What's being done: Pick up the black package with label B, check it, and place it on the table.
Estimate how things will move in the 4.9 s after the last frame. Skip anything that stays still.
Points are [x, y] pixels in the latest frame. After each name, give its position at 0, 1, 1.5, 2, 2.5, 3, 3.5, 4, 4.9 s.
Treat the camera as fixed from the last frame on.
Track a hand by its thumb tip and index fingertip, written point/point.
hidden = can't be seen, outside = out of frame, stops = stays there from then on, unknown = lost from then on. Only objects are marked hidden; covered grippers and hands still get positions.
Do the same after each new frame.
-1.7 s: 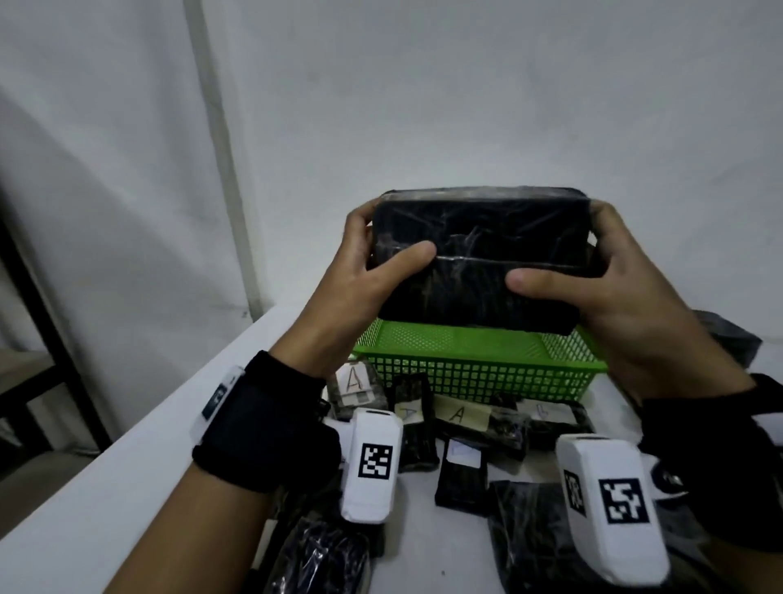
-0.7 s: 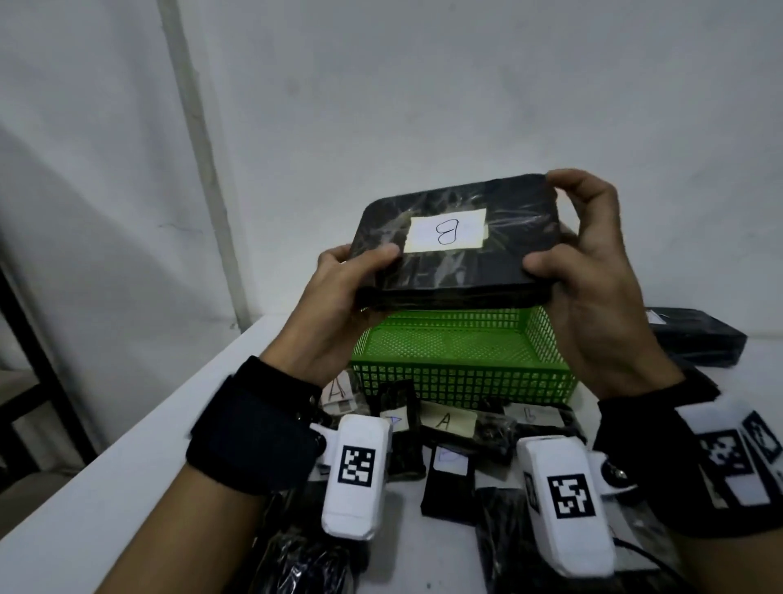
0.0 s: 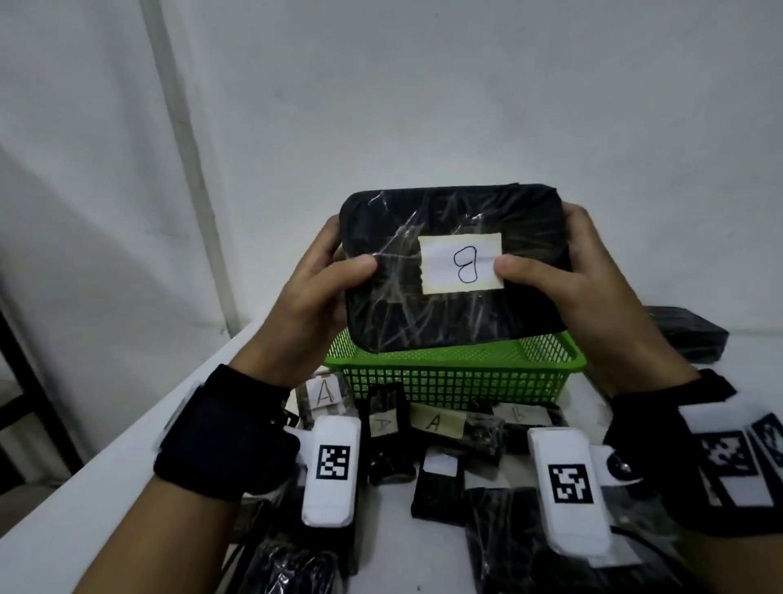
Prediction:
black wrapped package with label B: [455, 267] [439, 285] [408, 279] [465, 269] [455, 286] [460, 265] [436, 268] [454, 287] [443, 294]
left hand: [376, 266]/[387, 220] [398, 255]/[425, 263] [391, 256]/[386, 233] [442, 308]/[432, 242] [412, 351]/[403, 223] [427, 313]/[416, 228] [426, 305]/[412, 262] [431, 334]/[415, 242] [424, 280]/[413, 206]
right hand: [494, 255]/[523, 207] [421, 326]/[460, 192] [407, 308]/[445, 201] [459, 281]/[491, 230] [495, 224]/[489, 200] [462, 274]/[519, 213] [466, 259]/[491, 214] [449, 287]/[481, 210] [450, 293]/[464, 224]

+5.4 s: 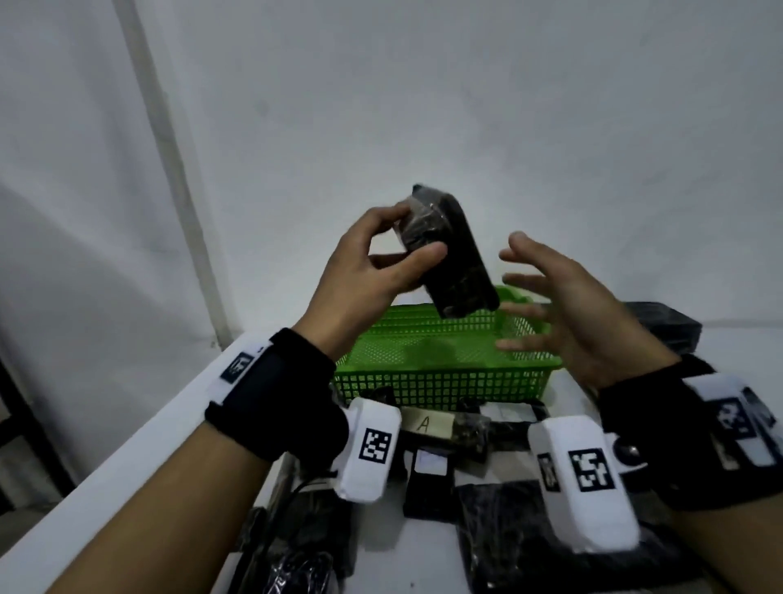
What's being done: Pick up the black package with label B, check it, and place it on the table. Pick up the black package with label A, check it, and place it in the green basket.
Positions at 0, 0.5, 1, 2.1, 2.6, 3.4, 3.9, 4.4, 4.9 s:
black wrapped package with label B: [449, 251] [743, 293] [726, 372] [695, 361] stops
long black wrapped package with red label A: [563, 539] [563, 539] [563, 539] [562, 508] [423, 312] [432, 264] [430, 264] [415, 262] [430, 270]
left hand: [442, 245]/[417, 210] [680, 359]/[687, 310] [695, 407]/[698, 406] [510, 403]/[501, 402] [363, 324]/[355, 300] [385, 278]/[368, 253] [377, 271]/[360, 257] [365, 260]/[343, 263] [341, 243]/[354, 258]
right hand: [501, 237]/[487, 252] outside [756, 385]/[754, 369] [561, 535]/[538, 491] [425, 298]/[432, 241] [469, 267]/[483, 235] [458, 264]/[485, 231] [455, 244]/[475, 243] [463, 261]/[495, 229]

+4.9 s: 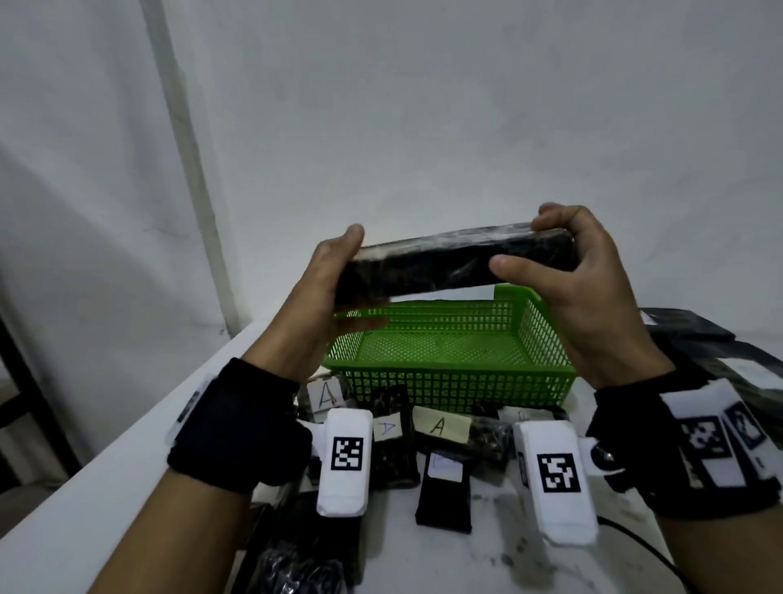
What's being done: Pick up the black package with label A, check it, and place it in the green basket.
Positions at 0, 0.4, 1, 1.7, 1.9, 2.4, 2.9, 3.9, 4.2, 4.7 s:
long black wrapped package with red label A: [455, 263] [442, 267] [455, 264] [453, 246] [454, 250] [451, 253] [446, 273] [487, 261] [455, 258] [444, 265]
left hand: [363, 231]/[374, 248] [397, 279]/[368, 232] [382, 245]/[383, 254] [375, 248]/[355, 228] [393, 277]/[361, 222] [390, 259]/[370, 217] [419, 254]/[435, 227] [458, 330]/[464, 274] [441, 342]/[433, 266] [412, 334]/[415, 264]
right hand: [497, 254]/[531, 221] [483, 281]/[507, 243] [484, 273]/[515, 232] [494, 253]/[521, 200] [499, 250]/[531, 222] [497, 257]/[545, 210] [423, 290]/[443, 217] [466, 278]/[481, 235] [444, 271]/[478, 215] [480, 251]/[457, 228]

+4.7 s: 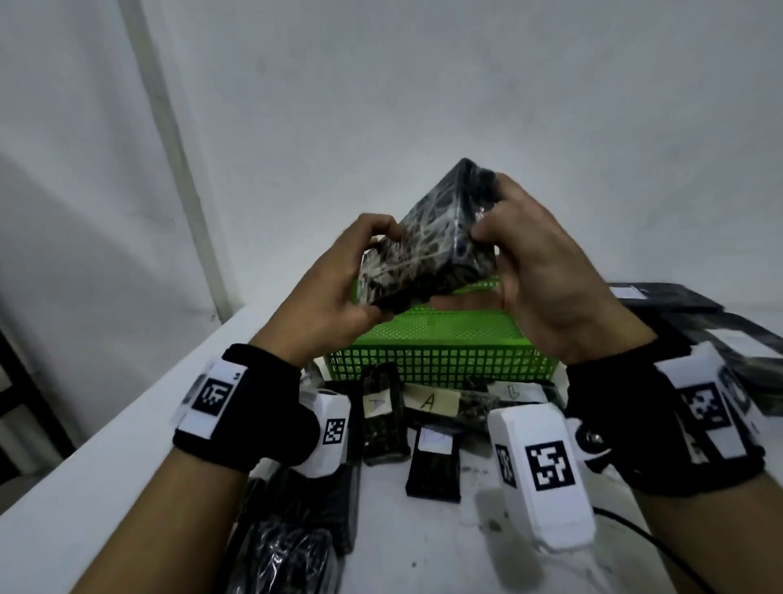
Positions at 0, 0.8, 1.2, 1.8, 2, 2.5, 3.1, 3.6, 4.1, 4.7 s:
long black wrapped package with red label A: [431, 239] [465, 238] [465, 228] [437, 238] [432, 241] [406, 236] [405, 229] [400, 308] [417, 317] [417, 317]
left hand: [399, 310]/[400, 237] [443, 312]/[436, 258] [435, 300]/[424, 233] [421, 298]/[405, 219] [446, 297]/[424, 183] [375, 237]/[356, 180] [332, 210]/[335, 211] [349, 280]/[350, 281] [344, 263]/[342, 260] [305, 357]/[301, 340]
right hand: [464, 220]/[440, 197] [448, 239]/[470, 188] [439, 252]/[496, 149] [462, 230]/[452, 201] [439, 247]/[439, 207] [415, 310]/[436, 192] [401, 263]/[412, 204] [400, 319]/[399, 290] [387, 293]/[392, 268] [327, 428]/[328, 399]

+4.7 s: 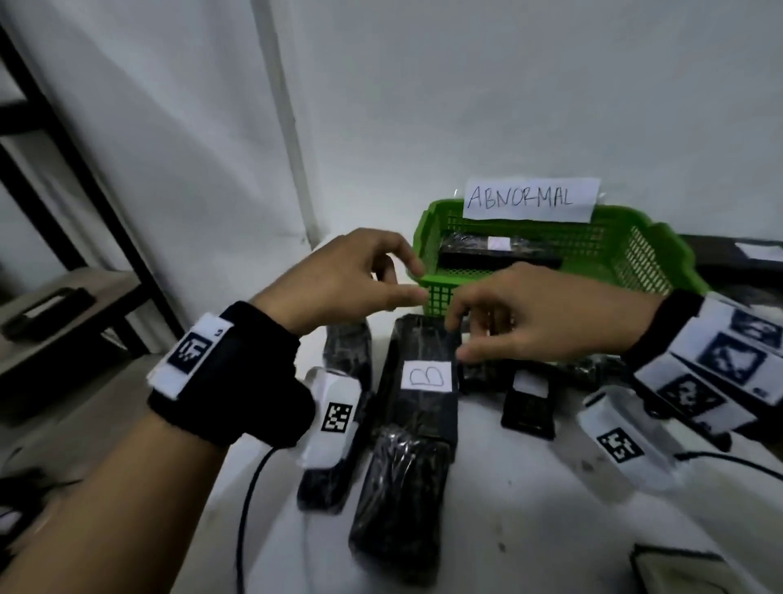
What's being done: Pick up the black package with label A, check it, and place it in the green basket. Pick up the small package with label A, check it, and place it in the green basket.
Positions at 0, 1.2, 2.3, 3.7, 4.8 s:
small black wrapped package with label A: [401, 502] [576, 165] [588, 193] [597, 198] [580, 200]
left hand: [431, 293]/[424, 276] [515, 209]/[536, 124] [570, 169]/[560, 141] [575, 206]/[558, 178] [577, 191]/[555, 150]
right hand: [449, 358]/[445, 332] [595, 145]/[577, 132] [578, 198]/[614, 136] [591, 196]/[601, 162] [583, 202]/[599, 159]

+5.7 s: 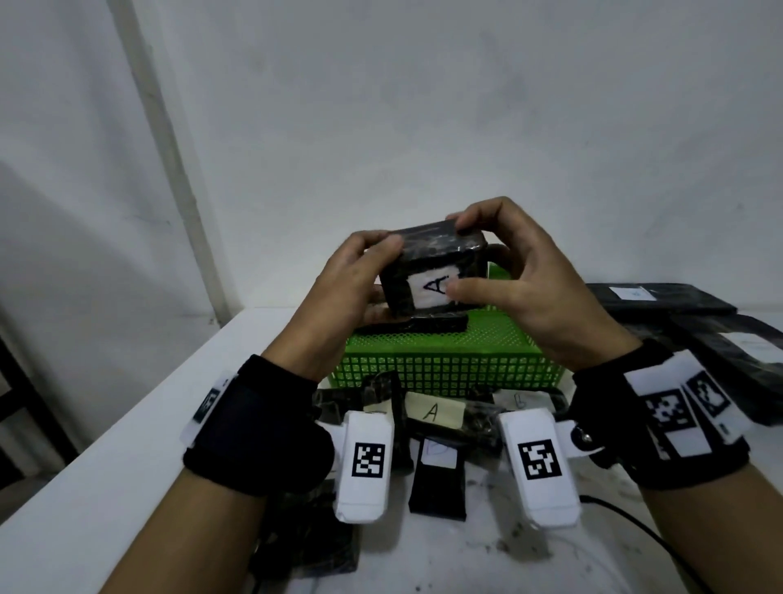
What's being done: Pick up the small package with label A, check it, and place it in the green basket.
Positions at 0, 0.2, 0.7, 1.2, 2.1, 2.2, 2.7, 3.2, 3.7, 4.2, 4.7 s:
small black wrapped package with label A: [434, 267] [439, 269] [441, 274] [455, 257] [444, 257] [446, 259] [472, 265] [460, 265] [469, 266] [454, 271] [451, 267]
left hand: [398, 234]/[409, 240] [411, 267]/[406, 241] [420, 260]/[417, 223] [411, 257]/[410, 216] [402, 228]/[426, 245] [409, 250]/[422, 248] [441, 278]/[429, 241] [430, 301]/[433, 231] [444, 300]/[423, 214] [425, 307]/[412, 218] [433, 312]/[424, 227]
right hand: [439, 286]/[458, 231] [444, 253]/[451, 218] [446, 294]/[462, 255] [471, 253]/[476, 236] [433, 298]/[460, 202] [434, 300]/[461, 191] [458, 257]/[463, 232] [456, 250]/[474, 249] [467, 243]/[460, 223] [477, 208]/[450, 224] [457, 236]/[446, 231]

